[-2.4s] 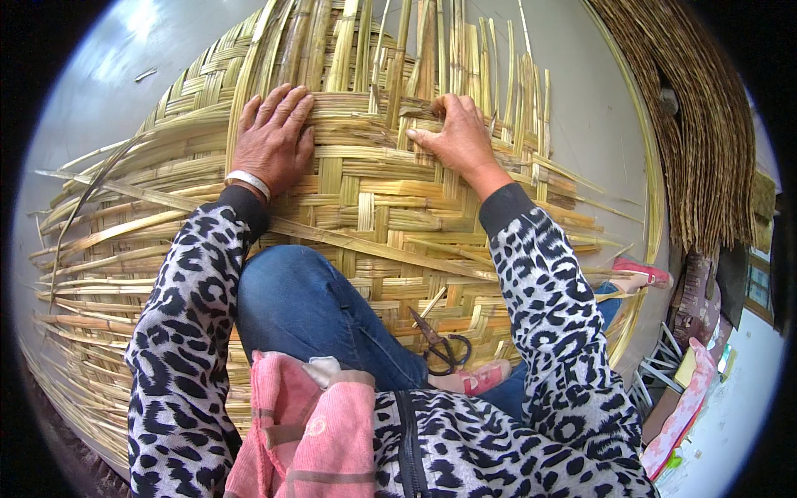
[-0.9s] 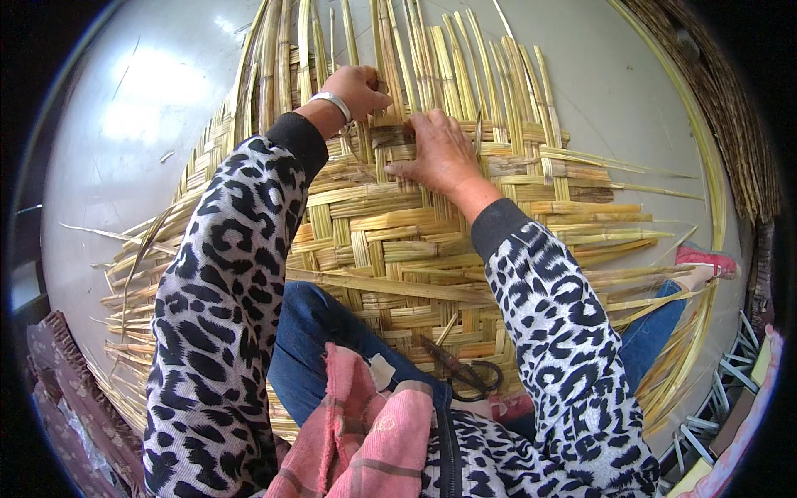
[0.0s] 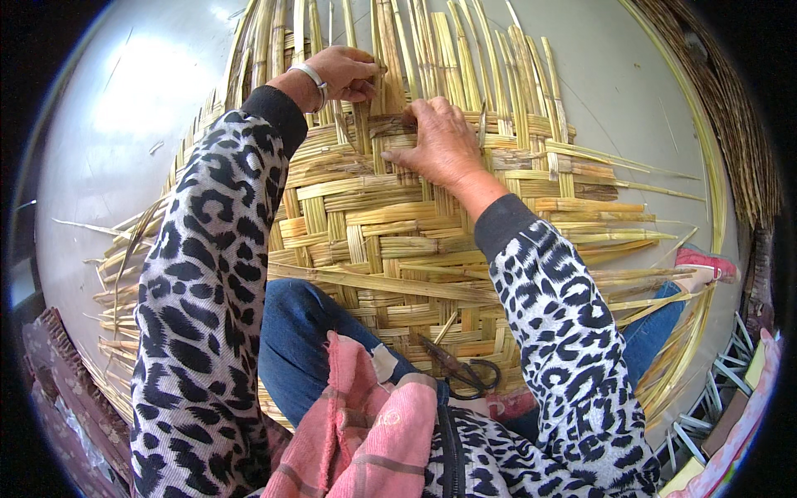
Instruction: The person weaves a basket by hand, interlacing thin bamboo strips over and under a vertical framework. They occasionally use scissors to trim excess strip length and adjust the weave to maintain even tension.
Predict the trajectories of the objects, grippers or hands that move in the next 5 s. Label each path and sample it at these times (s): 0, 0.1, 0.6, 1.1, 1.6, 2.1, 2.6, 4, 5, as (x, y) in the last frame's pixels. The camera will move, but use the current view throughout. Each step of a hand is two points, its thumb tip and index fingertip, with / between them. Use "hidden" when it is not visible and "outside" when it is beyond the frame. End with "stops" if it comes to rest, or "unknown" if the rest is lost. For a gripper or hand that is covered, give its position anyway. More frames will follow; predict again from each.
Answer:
long tapered bamboo strip: (135, 243) (135, 243) (135, 243) (135, 243) (135, 243) (135, 243) (122, 266) (67, 249) hidden
narrow green bamboo strip: (376, 44) (374, 42) (432, 39) (370, 40) (377, 39) (180, 324) stops
left hand: (384, 65)/(382, 68) (379, 63)/(378, 67) (393, 69)/(393, 64) (369, 67)/(367, 65) (371, 70)/(375, 67) (294, 72)/(292, 79) (168, 182)/(179, 183) (54, 267)/(57, 258) outside
right hand: (391, 154)/(412, 115) (391, 153)/(412, 114) (386, 155)/(413, 114) (387, 153)/(415, 114) (381, 150)/(416, 115) (383, 140)/(414, 118) (398, 174)/(411, 132) (427, 180)/(431, 142) unknown

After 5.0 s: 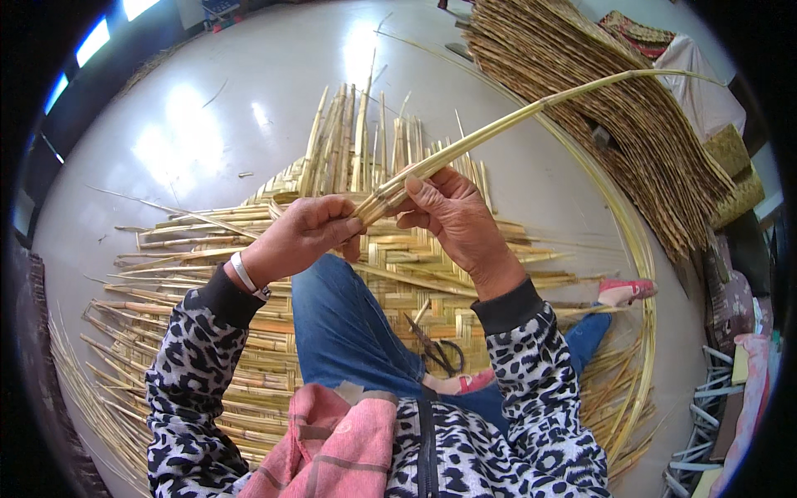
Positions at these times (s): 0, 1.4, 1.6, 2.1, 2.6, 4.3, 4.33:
long tapered bamboo strip: (467, 143) (522, 223) (526, 234) (495, 208) (399, 234) (387, 291) (390, 292)
left hand: (357, 220)/(361, 231) (410, 253)/(402, 256) (404, 247)/(396, 248) (325, 208)/(261, 152) (424, 312)/(421, 307) (334, 260)/(333, 260) (334, 260)/(333, 261)
right hand: (414, 173)/(398, 173) (438, 225)/(426, 225) (428, 238)/(420, 234) (418, 284)/(410, 285) (415, 332)/(408, 339) (469, 397)/(471, 402) (469, 398)/(471, 402)

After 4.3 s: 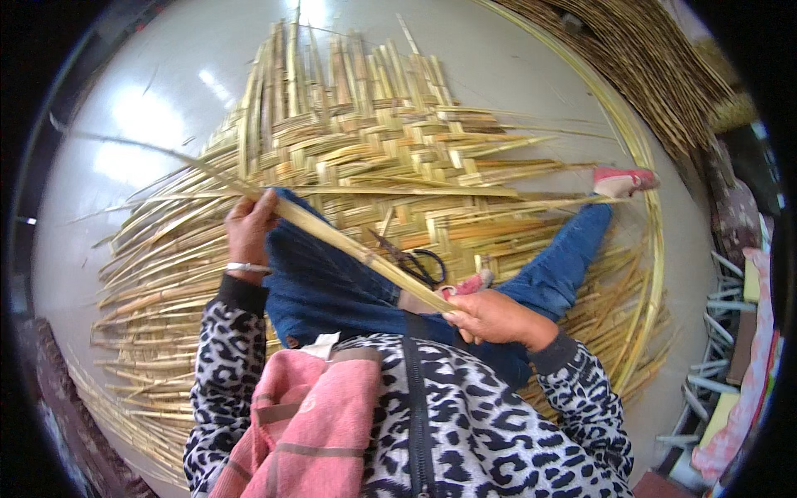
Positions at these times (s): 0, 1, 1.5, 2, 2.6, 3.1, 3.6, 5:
long tapered bamboo strip: (293, 212) (307, 215) (312, 215) (327, 227) (359, 216) (345, 218) (336, 215) (310, 220)
left hand: (270, 193)/(272, 194) (243, 190)/(246, 193) (250, 188)/(251, 194) (284, 193)/(285, 203) (374, 229)/(371, 231) (357, 219)/(352, 221) (349, 223)/(346, 225) (304, 204)/(303, 205)
right hand: (448, 318)/(452, 322) (514, 319)/(521, 325) (529, 319)/(533, 324) (505, 329)/(503, 324) (380, 251)/(382, 260) (377, 262)/(387, 269) (369, 255)/(373, 276) (373, 278)/(388, 301)

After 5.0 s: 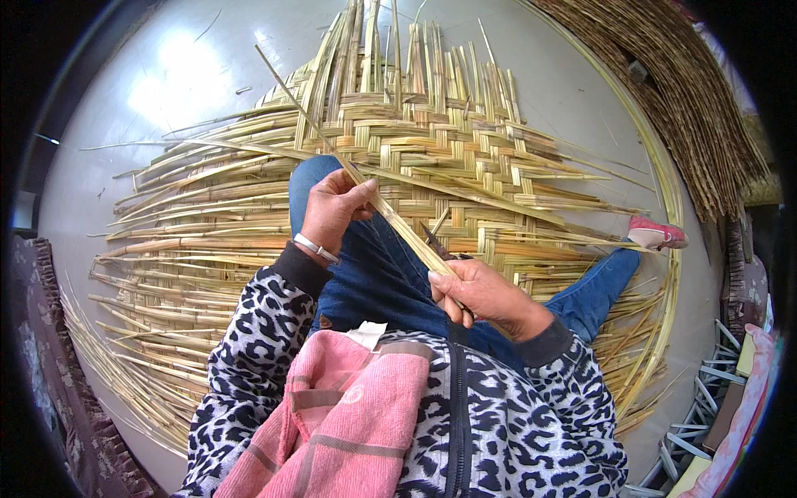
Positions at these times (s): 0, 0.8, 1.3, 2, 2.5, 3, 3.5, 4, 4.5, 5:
long tapered bamboo strip: (374, 199) (367, 201) (359, 201) (599, 269) stops
flattened yellow-green bamboo strip: hidden hidden hidden (485, 196) (507, 187) (530, 166) (537, 169) (535, 173) (570, 173) (584, 186)
left hand: (372, 182)/(370, 183) (343, 165)/(340, 169) (277, 154)/(275, 158) (433, 166)/(430, 159) (448, 172)/(445, 169) (453, 214)/(450, 222) (447, 225)/(445, 226) (474, 219)/(471, 228) (526, 201)/(522, 207) (540, 214)/(535, 214)
right hand: (432, 274)/(440, 300) (450, 294)/(458, 316) (482, 282)/(490, 302) (445, 226)/(457, 226) (466, 197)/(460, 203) (493, 180)/(485, 183) (507, 187)/(503, 190) (521, 185)/(517, 182) (558, 190)/(551, 184) (578, 201)/(572, 198)

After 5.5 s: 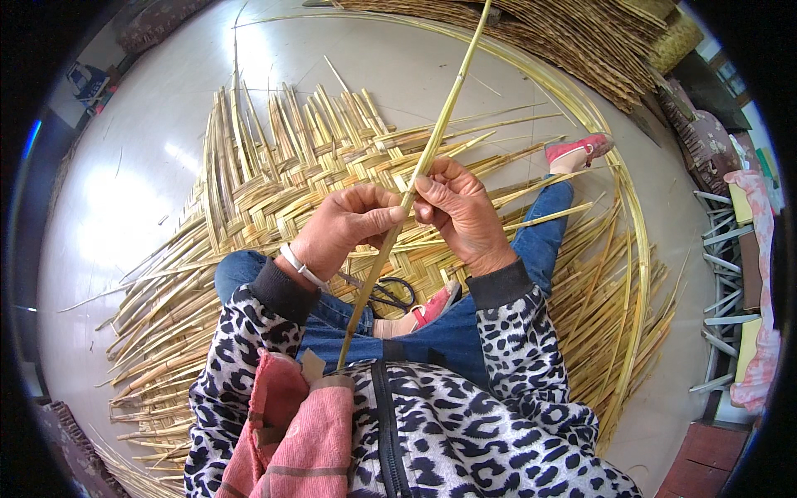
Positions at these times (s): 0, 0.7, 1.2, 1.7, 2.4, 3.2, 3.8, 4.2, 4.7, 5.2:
flattened yellow-green bamboo strip: (421, 168) (421, 160) (437, 154) (418, 156) (416, 161) (375, 180) (319, 103) (331, 125) (335, 142) (336, 148)
left hand: (398, 211)/(400, 213) (404, 213)/(391, 209) (399, 214)/(394, 219) (393, 225)/(393, 230) (383, 263)/(388, 270) (354, 258)/(358, 266) (284, 194)/(285, 195) (255, 165)/(264, 156) (247, 162)/(246, 164) (254, 155)/(252, 154)
right hand: (421, 178)/(417, 174) (406, 185)/(405, 182) (406, 183)/(406, 186) (389, 199)/(387, 199) (384, 212)/(384, 214) (349, 236)/(350, 239) (312, 191)/(315, 188) (313, 208)/(318, 210) stops

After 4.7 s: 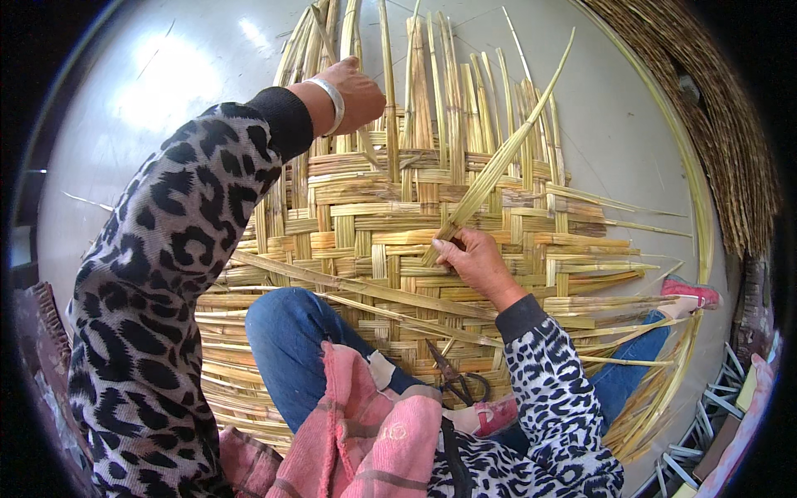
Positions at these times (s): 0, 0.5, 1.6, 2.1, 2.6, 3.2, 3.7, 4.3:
flattened yellow-green bamboo strip: (501, 159) (497, 167) (471, 77) (416, 83) (407, 88) (388, 88) stops
left hand: (351, 116)/(348, 119) (364, 105)/(361, 101) (363, 196)/(367, 171) (354, 186)/(359, 174) (357, 180)/(358, 172) (354, 177)/(351, 172) (355, 171)/(351, 167) (348, 170)/(351, 166)
right hand: (436, 242)/(437, 247) (434, 242)/(436, 246) (411, 148)/(410, 150) (383, 146)/(382, 145) (379, 153)/(383, 151) (371, 153)/(386, 153) (371, 142)/(384, 144) (373, 145)/(383, 142)

